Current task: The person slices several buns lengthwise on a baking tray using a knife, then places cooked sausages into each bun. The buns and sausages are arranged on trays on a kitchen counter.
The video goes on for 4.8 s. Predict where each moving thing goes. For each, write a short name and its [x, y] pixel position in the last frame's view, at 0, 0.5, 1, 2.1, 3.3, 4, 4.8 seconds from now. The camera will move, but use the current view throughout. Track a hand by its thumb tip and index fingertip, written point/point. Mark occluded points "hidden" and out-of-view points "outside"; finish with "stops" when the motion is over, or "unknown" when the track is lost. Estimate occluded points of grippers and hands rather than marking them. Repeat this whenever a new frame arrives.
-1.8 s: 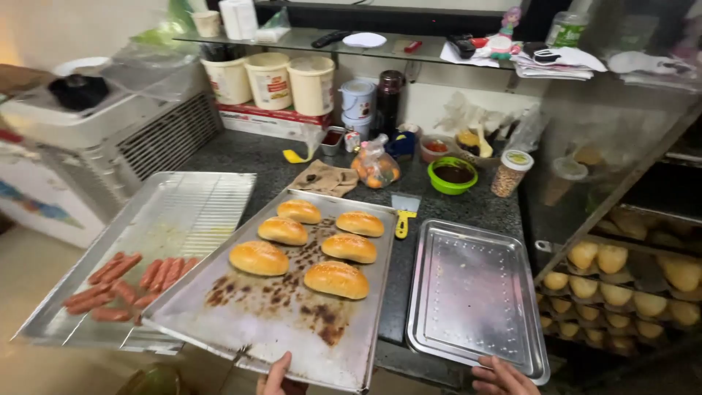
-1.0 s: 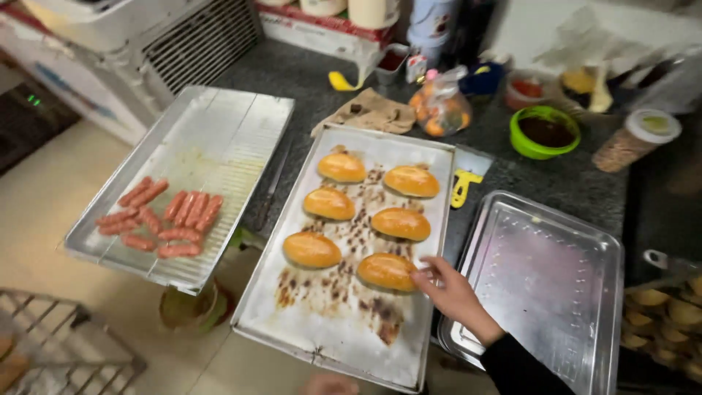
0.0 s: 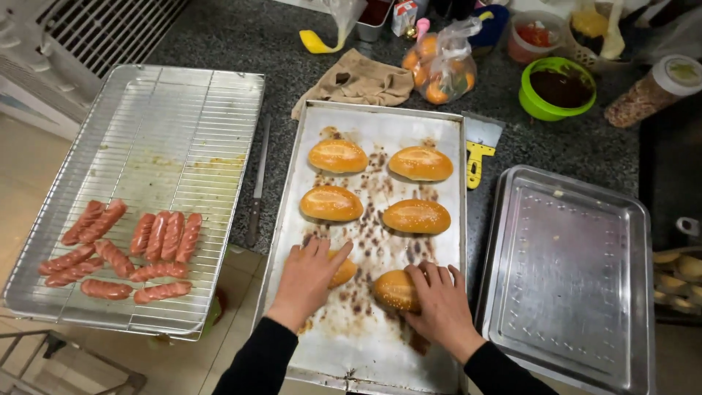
long bread knife: [260, 178] [260, 178] [260, 178] [260, 178] [258, 191] [262, 193] [398, 185]
sesame bun: [337, 156] [337, 156] [337, 156] [338, 154] [335, 193] [370, 158] [394, 196]
sesame bun: [420, 163] [420, 163] [420, 163] [418, 165] [428, 189] stops
sesame bun: [416, 217] [407, 214] [410, 224] [415, 242] stops
sesame bun: [331, 204] [332, 204] [333, 211] [322, 234] stops
left hand: [319, 283]/[348, 241] [339, 230]/[353, 183] [333, 220]/[362, 185] [345, 157]/[367, 135] [270, 219]/[261, 215] [300, 260]/[294, 257] [406, 264]/[387, 254]
right hand: [400, 315]/[408, 270] [403, 234]/[409, 191] [404, 245]/[405, 206] [414, 185]/[419, 147] [321, 166]/[340, 171] [382, 126]/[351, 138] [412, 149]/[371, 160]

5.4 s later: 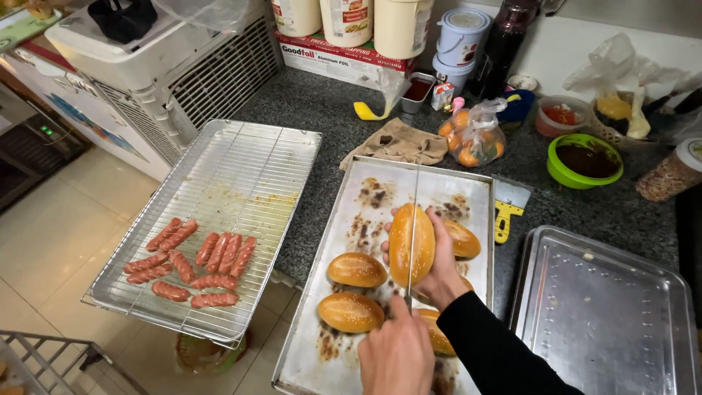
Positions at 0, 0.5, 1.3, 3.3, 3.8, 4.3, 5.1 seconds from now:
long bread knife: [412, 241] [408, 245] [397, 257] hidden hidden [417, 292] [437, 242]
sesame bun: [411, 245] [405, 246] [396, 243] [354, 219] stops
sesame bun: [457, 239] [457, 239] [457, 239] [457, 239] [444, 242] [451, 229] [434, 246]
left hand: [417, 311]/[401, 300] [412, 319]/[398, 305] [401, 333]/[389, 331] unknown
right hand: [427, 208]/[392, 213] [420, 211]/[386, 214] [404, 206]/[374, 210] [393, 191]/[400, 188] [440, 218]/[444, 219] [456, 207]/[441, 210] [437, 204]/[402, 214]

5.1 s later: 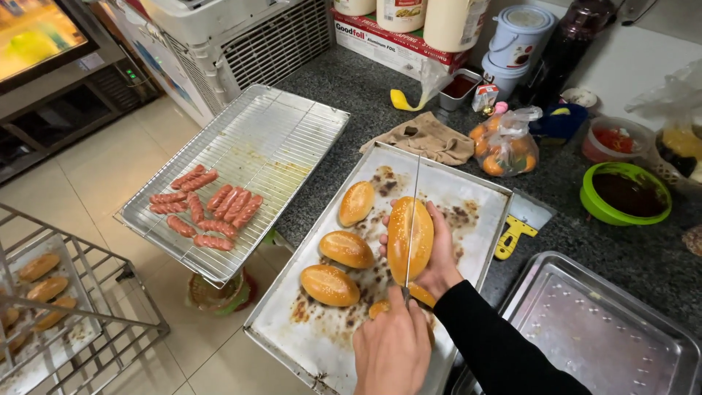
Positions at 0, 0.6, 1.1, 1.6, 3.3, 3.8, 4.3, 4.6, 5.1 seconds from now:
long bread knife: [411, 236] [411, 249] [410, 239] [417, 254] hidden hidden [382, 280] [439, 238] [435, 245]
sesame bun: [410, 240] [411, 244] [409, 243] [420, 233] [386, 215] stops
sesame bun: [421, 293] [421, 293] [421, 293] [421, 293] [421, 293] [422, 295] [448, 246] [441, 244] [430, 258]
left hand: [414, 303]/[402, 294] [416, 321]/[398, 309] [416, 313]/[400, 305] [415, 325]/[404, 320] unknown
right hand: [428, 201]/[391, 204] [422, 208]/[392, 211] [421, 208]/[394, 214] [426, 201]/[401, 204] [415, 199]/[421, 200] [406, 271]/[415, 278] [464, 221]/[438, 219] [484, 214]/[425, 211] [452, 223]/[413, 228]

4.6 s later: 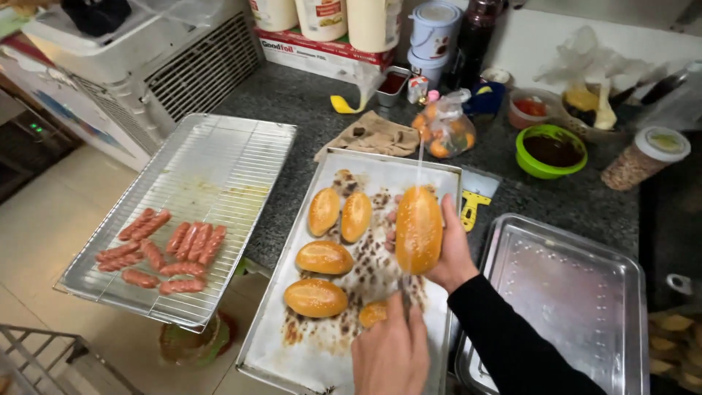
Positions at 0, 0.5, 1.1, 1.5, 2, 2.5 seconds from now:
long bread knife: [415, 225] [413, 232] [404, 242] [398, 238] [406, 247] [405, 238]
sesame bun: [418, 229] [410, 245] [404, 248] [398, 251] [405, 235] [403, 236]
left hand: [418, 309]/[408, 300] [423, 300]/[407, 295] [418, 318]/[404, 314] [412, 313]/[402, 311] [417, 322]/[400, 315] [417, 311]/[407, 309]
right hand: [448, 194]/[395, 203] [422, 208]/[389, 221] [417, 211]/[384, 223] [410, 213]/[376, 224] [414, 200]/[381, 211] [413, 200]/[383, 208]

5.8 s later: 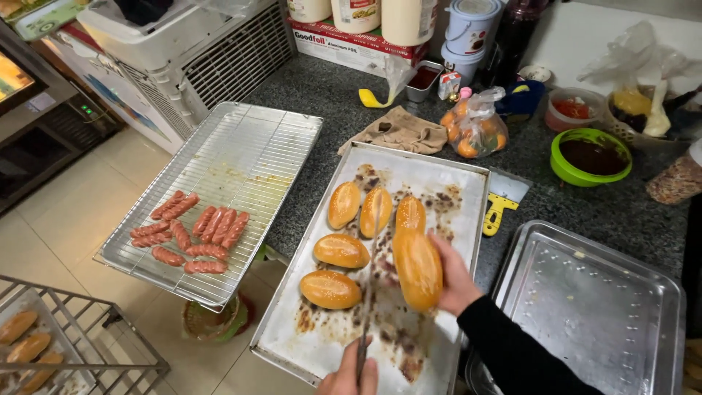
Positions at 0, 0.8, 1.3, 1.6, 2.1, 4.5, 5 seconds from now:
long bread knife: [370, 287] [417, 234] [416, 250] [415, 253] [415, 241] hidden hidden
sesame bun: [418, 269] [418, 247] [416, 251] [415, 254] [414, 254] [447, 229] [447, 229]
sesame bun: [330, 290] [330, 290] [330, 290] [330, 290] [330, 290] [330, 290] [319, 302]
left hand: [372, 357]/[371, 339] [421, 309]/[407, 298] [423, 332]/[409, 328] [424, 335]/[411, 332] [421, 321]/[406, 313] unknown
right hand: [428, 233]/[396, 237] [430, 204]/[394, 215] [426, 210]/[391, 218] [424, 211]/[390, 223] [424, 208]/[392, 220] [335, 265]/[344, 269] [308, 290]/[325, 285]

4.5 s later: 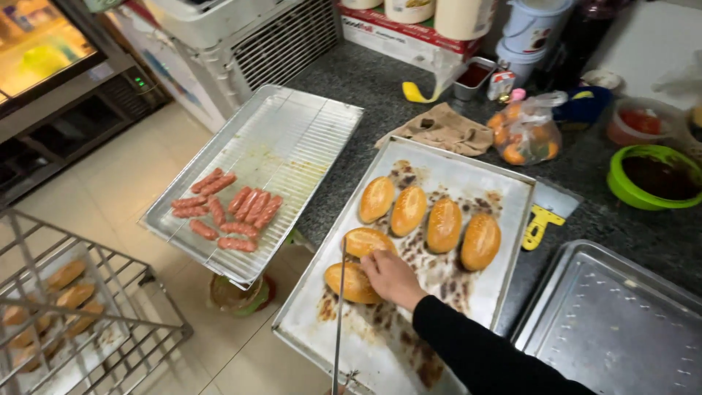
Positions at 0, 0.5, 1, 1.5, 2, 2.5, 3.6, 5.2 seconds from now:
long bread knife: hidden hidden [333, 311] [468, 253] [461, 253] [449, 262] [438, 263] hidden
sesame bun: [353, 282] [343, 296] [373, 285] [465, 272] [462, 272] [450, 269] [439, 265] [437, 320]
right hand: [362, 260]/[369, 265] [332, 282]/[349, 278] [390, 265]/[374, 262] [499, 222]/[443, 224] [482, 221]/[442, 226] [466, 217]/[429, 226] [459, 218]/[426, 220] [414, 254]/[411, 244]

